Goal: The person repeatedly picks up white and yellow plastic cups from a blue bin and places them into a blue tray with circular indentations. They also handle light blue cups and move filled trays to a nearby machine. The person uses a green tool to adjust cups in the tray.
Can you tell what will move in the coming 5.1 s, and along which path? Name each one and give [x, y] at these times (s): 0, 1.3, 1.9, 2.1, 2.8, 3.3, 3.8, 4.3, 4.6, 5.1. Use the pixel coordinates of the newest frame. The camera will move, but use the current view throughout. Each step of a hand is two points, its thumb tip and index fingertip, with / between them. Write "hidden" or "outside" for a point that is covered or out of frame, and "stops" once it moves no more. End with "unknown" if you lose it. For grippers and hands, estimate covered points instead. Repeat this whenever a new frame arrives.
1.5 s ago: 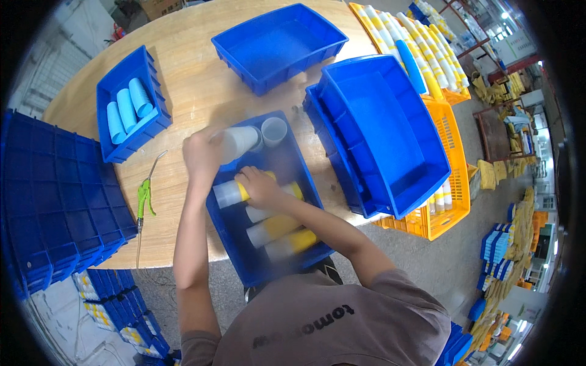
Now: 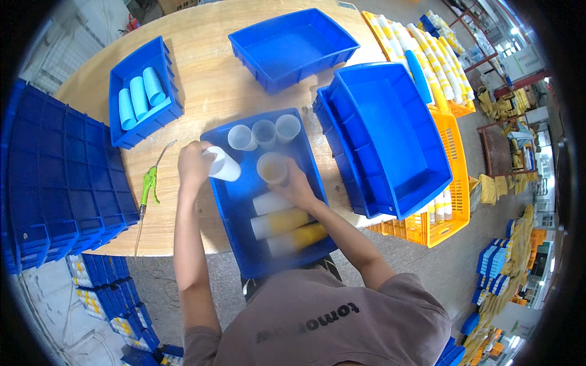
short stack of white and yellow cups: [223, 165] [238, 165] hidden hidden hidden hidden hidden hidden hidden hidden
short stack of white and yellow cups: [275, 201] [271, 184] [279, 201] [274, 205] [249, 196] [231, 196] hidden hidden hidden hidden
short stack of white and yellow cups: [279, 222] [279, 222] [274, 219] [273, 218] [269, 216] [269, 219] [256, 240] [250, 229] [242, 236] hidden
short stack of white and yellow cups: [296, 240] [296, 240] [296, 240] [296, 240] [296, 240] [296, 240] [296, 240] [297, 238] [294, 237] [271, 251]
left hand: [212, 154]/[211, 147] [227, 156]/[231, 152] [276, 228]/[275, 206] [260, 227]/[268, 209] [235, 193]/[238, 184] [230, 207]/[227, 187] [224, 240]/[228, 229] [228, 227]/[233, 215] [227, 228]/[229, 220] [236, 253]/[240, 243]
right hand: [270, 186]/[278, 158] [270, 195]/[268, 173] [278, 185]/[269, 196] [288, 181]/[272, 188] [273, 220]/[276, 197] [282, 230]/[277, 205] [270, 239]/[270, 205] [282, 247]/[275, 227] [292, 249]/[284, 227] [290, 251]/[291, 221]

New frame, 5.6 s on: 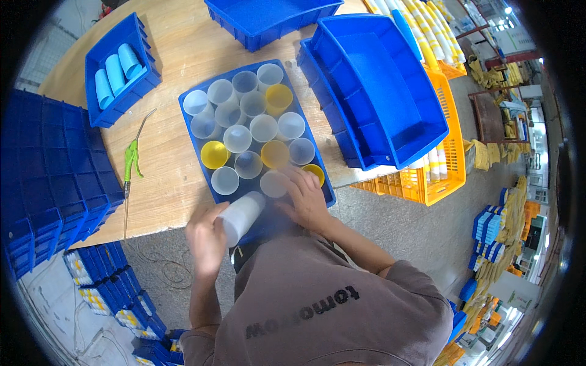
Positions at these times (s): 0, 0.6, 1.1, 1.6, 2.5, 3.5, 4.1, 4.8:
short stack of white and yellow cups: [241, 217] [244, 230] [262, 210] hidden hidden hidden hidden hidden
long stack of white and yellow cups: hidden hidden hidden hidden [378, 108] [298, 197] [278, 333] [293, 339]
left hand: [214, 221]/[221, 205] [221, 228]/[227, 214] [251, 204]/[254, 193] [314, 184]/[311, 175] [329, 143]/[323, 144] [220, 146]/[221, 138] [264, 314]/[283, 293] [290, 323]/[277, 301]
right hand: [282, 204]/[279, 176] [268, 193]/[262, 179] [292, 199]/[296, 168] [383, 154]/[395, 144] [420, 146]/[421, 145] [394, 256]/[368, 222] [291, 201]/[287, 168] [294, 224]/[276, 199]

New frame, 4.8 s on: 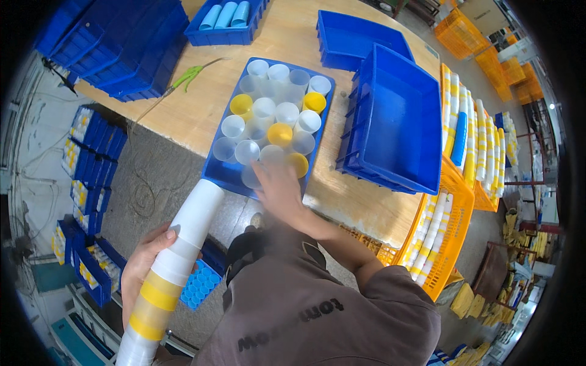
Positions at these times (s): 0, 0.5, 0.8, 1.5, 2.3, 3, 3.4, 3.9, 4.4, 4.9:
blue tray of white and yellow cups: [270, 128] [270, 128] [270, 128] [270, 128] [217, 185] [108, 215] [90, 203] [73, 195] stops
long stack of white and yellow cups: [169, 274] [153, 261] [131, 248] [214, 158] [331, 125] hidden hidden hidden hidden hidden
left hand: [177, 234]/[187, 228] [166, 231]/[171, 211] [138, 216]/[154, 189] [164, 111]/[168, 109] [175, 213]/[177, 215] [93, 241]/[89, 243] [127, 224]/[132, 228] [106, 222]/[113, 223] [110, 245]/[116, 245] [123, 277]/[128, 276]
right hand: [253, 194]/[255, 160] [226, 188]/[227, 152] [194, 182]/[188, 158] [246, 195]/[252, 168] [320, 152]/[331, 135] [127, 170]/[132, 170] [97, 182]/[101, 182] [83, 184]/[85, 186] [92, 213]/[97, 214] [99, 238]/[106, 236]

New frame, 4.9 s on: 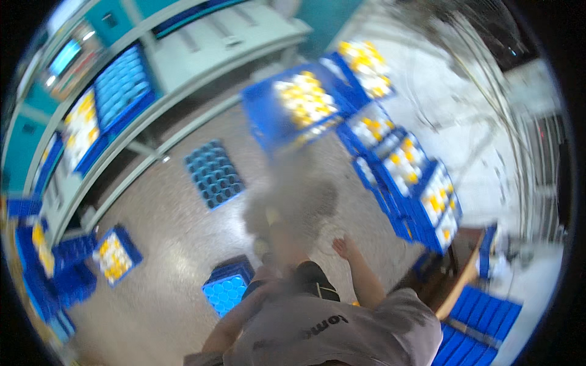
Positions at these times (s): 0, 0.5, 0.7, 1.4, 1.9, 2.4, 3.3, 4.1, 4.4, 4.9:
bunch of light blue cups: hidden [122, 98] [122, 98] [128, 99] [132, 123] [214, 190] stops
bunch of light blue cups: hidden [117, 75] [117, 75] [117, 75] [117, 75] [117, 75] [117, 75] [123, 75] [109, 76] [176, 155]
left hand: [285, 289]/[282, 284] [182, 212]/[181, 213] [142, 180]/[139, 182] [121, 105]/[119, 96] [126, 143]/[120, 121] [208, 200]/[206, 187] [189, 177]/[183, 167] [116, 82]/[115, 74] [102, 87]/[100, 74] [162, 168]/[161, 147]
right hand: [345, 233]/[339, 238] [238, 161]/[240, 164] [167, 124]/[170, 121] [138, 95]/[131, 86] [150, 125]/[136, 107] [226, 191]/[219, 179] [208, 174]/[203, 159] [132, 74]/[127, 65] [121, 73]/[113, 62] [186, 153]/[177, 136]

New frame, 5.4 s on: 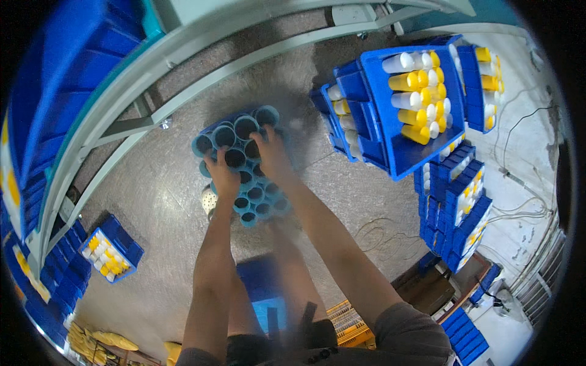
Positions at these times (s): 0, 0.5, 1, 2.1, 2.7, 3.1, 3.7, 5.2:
blue tray of cups with white beads: [14, 146] [14, 146] [14, 146] [100, 273] [185, 239] [167, 213] stops
blue plastic tray: [69, 78] [69, 78] [69, 78] [69, 78] [69, 78] [69, 78] [69, 78] [366, 301]
blue tray of light blue cups: [270, 314] [270, 314] [270, 314] [270, 314] [270, 314] [270, 314] [272, 316] [50, 160]
left hand: [231, 173]/[226, 147] [238, 167]/[224, 138] [82, 220]/[80, 208] [166, 331]/[164, 322] [205, 270]/[207, 267] [209, 246]/[208, 244] [284, 301]/[280, 294] [109, 234]/[112, 210]
right hand: [267, 159]/[253, 137] [249, 145]/[249, 126] [282, 213]/[281, 191] [92, 263]/[101, 246] [198, 209]/[208, 199] [180, 196]/[187, 188] [139, 191]/[145, 171] [352, 341]/[347, 338]

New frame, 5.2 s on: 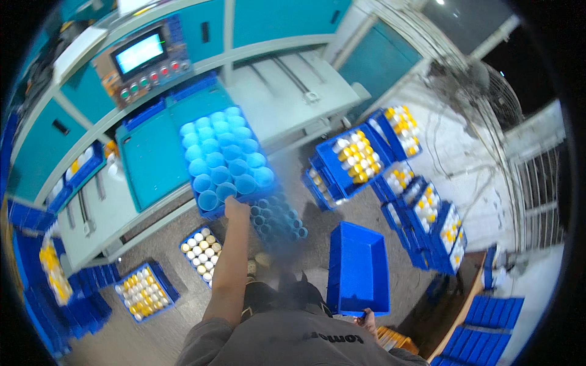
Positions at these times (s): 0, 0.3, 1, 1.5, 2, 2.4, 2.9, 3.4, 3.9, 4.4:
green air blow gun: hidden hidden outside outside outside outside outside [431, 321] [460, 287] [459, 297]
blue plastic tray: [359, 270] [350, 323] [368, 361] outside outside outside hidden hidden hidden hidden
blue tray of light blue cups: [226, 160] [210, 127] hidden hidden hidden [218, 124] stops
blue tray of white and yellow cups: [451, 229] [451, 229] [451, 229] [451, 229] [451, 229] [451, 229] [451, 229] [450, 229] [462, 244] [451, 286]
left hand: [234, 196]/[231, 193] [218, 164]/[216, 167] [342, 262]/[337, 258] [384, 260]/[378, 258] [409, 273]/[406, 272] [410, 301]/[406, 299] [412, 273]/[408, 273] [432, 238]/[426, 238] [439, 254]/[436, 254] [422, 293]/[415, 291]
right hand: [364, 308]/[359, 308] [346, 346]/[339, 346] outside/[344, 365] outside outside outside [402, 363]/outside [427, 326]/[424, 331] [455, 293]/[453, 293] [453, 302]/[452, 302]

